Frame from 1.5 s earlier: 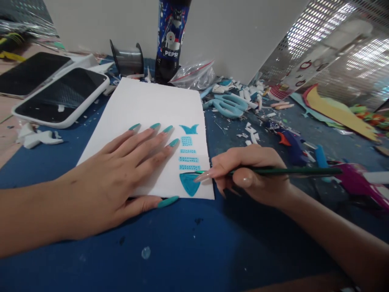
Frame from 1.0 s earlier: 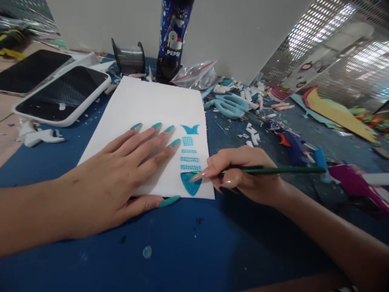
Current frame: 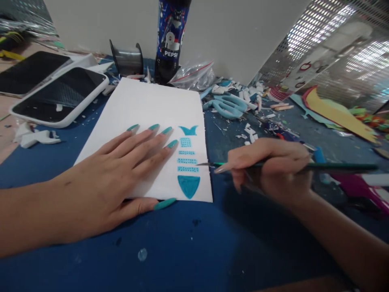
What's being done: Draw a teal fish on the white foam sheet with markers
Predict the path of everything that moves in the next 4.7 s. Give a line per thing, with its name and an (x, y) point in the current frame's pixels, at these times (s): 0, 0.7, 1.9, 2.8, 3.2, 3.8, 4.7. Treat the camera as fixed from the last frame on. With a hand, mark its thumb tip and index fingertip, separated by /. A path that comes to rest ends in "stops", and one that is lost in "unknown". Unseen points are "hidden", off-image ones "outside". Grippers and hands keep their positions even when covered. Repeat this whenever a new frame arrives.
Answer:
thin green paintbrush: (289, 166) (251, 171) (255, 168) (247, 165) (252, 166) (254, 167) (258, 169)
left hand: (154, 195)/(177, 151) (154, 196)/(176, 151) (153, 193)/(177, 152) (155, 197)/(177, 151) (154, 197)/(177, 151) (156, 202)/(176, 151) (155, 195)/(174, 152)
right hand: (267, 163)/(233, 171) (238, 180)/(210, 178) (226, 187)/(206, 181) (212, 170)/(212, 181) (216, 174)/(211, 180) (218, 175)/(211, 180) (223, 178)/(215, 183)

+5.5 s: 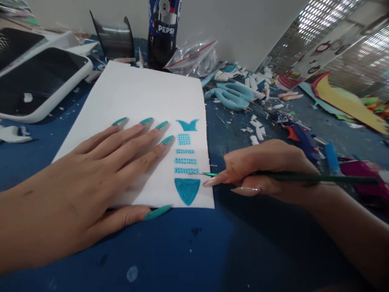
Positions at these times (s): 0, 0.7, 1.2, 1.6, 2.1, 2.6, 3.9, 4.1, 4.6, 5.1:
thin green paintbrush: (287, 177) (280, 177) (274, 178) (261, 175) (268, 170) (280, 173) (300, 171) hidden (256, 166) (258, 168)
left hand: (153, 207)/(172, 149) (153, 210)/(173, 149) (147, 199)/(171, 150) (148, 197)/(172, 150) (147, 199)/(172, 150) (147, 201)/(173, 152) (147, 196)/(173, 150) (147, 199)/(173, 150) (154, 200)/(174, 147) (151, 199)/(173, 148)

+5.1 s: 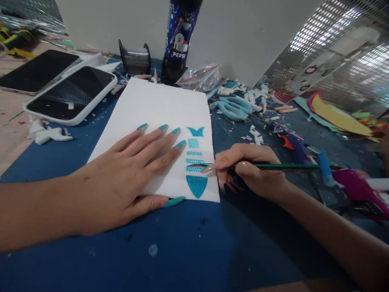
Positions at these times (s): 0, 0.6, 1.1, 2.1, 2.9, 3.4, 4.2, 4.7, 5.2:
right hand: (234, 167)/(222, 176) (239, 169)/(219, 172) (240, 169)/(220, 173) (235, 174)/(221, 175) (222, 173)/(212, 173) (210, 166)/(218, 177) (221, 170)/(223, 177) (225, 173)/(223, 178) (226, 174)/(223, 180)

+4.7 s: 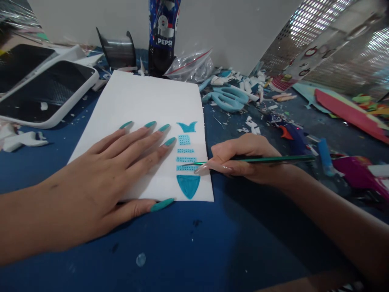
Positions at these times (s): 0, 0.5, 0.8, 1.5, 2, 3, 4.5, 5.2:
thin green paintbrush: (250, 161) (255, 162) (262, 162) (271, 163) (282, 163) (247, 156) (250, 154) (246, 153)
right hand: (217, 171)/(216, 174) (218, 171)/(217, 177) (219, 170)/(220, 175) (225, 172)/(229, 180) (231, 172)/(236, 181) (224, 153)/(220, 166) (212, 156)/(220, 168) (204, 161)/(210, 172)

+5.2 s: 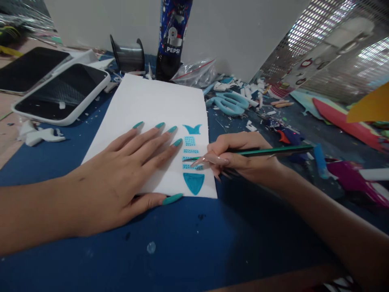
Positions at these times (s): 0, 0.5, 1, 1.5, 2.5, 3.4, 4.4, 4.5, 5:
thin green paintbrush: (249, 153) (244, 153) (245, 155) (246, 154) (254, 159) (262, 162) (269, 157) (292, 139) (290, 119)
right hand: (211, 159)/(215, 170) (211, 159)/(216, 167) (216, 163)/(214, 166) (219, 161)/(216, 165) (217, 163)/(224, 170) (224, 165)/(230, 173) (238, 158)/(238, 167) (274, 130)/(255, 148) (252, 120)/(250, 109)

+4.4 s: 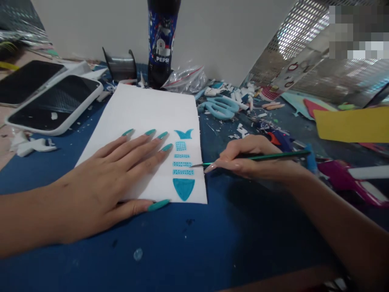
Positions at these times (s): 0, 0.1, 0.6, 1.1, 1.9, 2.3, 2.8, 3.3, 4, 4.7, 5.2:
thin green paintbrush: (253, 159) (271, 142) (269, 123) (244, 159) hidden hidden hidden hidden hidden hidden hidden
white foam sheet with teal fish: (150, 140) (150, 142) (145, 144) (138, 151) (143, 151) stops
left hand: (150, 200)/(171, 155) (152, 198)/(171, 152) (152, 198)/(166, 151) (146, 212)/(163, 157) (142, 213)/(164, 162) (140, 213)/(161, 164) (139, 210)/(162, 164) (140, 210)/(163, 164) (139, 209)/(162, 164) stops
right hand: (223, 161)/(227, 170) (253, 134)/(241, 151) (234, 124)/(233, 113) (223, 138)/(239, 138) (215, 165)/(180, 158) (212, 170)/(179, 162) (210, 167)/(177, 163) (203, 166)/(174, 162) (209, 165)/(174, 164) (212, 166)/(176, 163) (216, 171)/(179, 163)

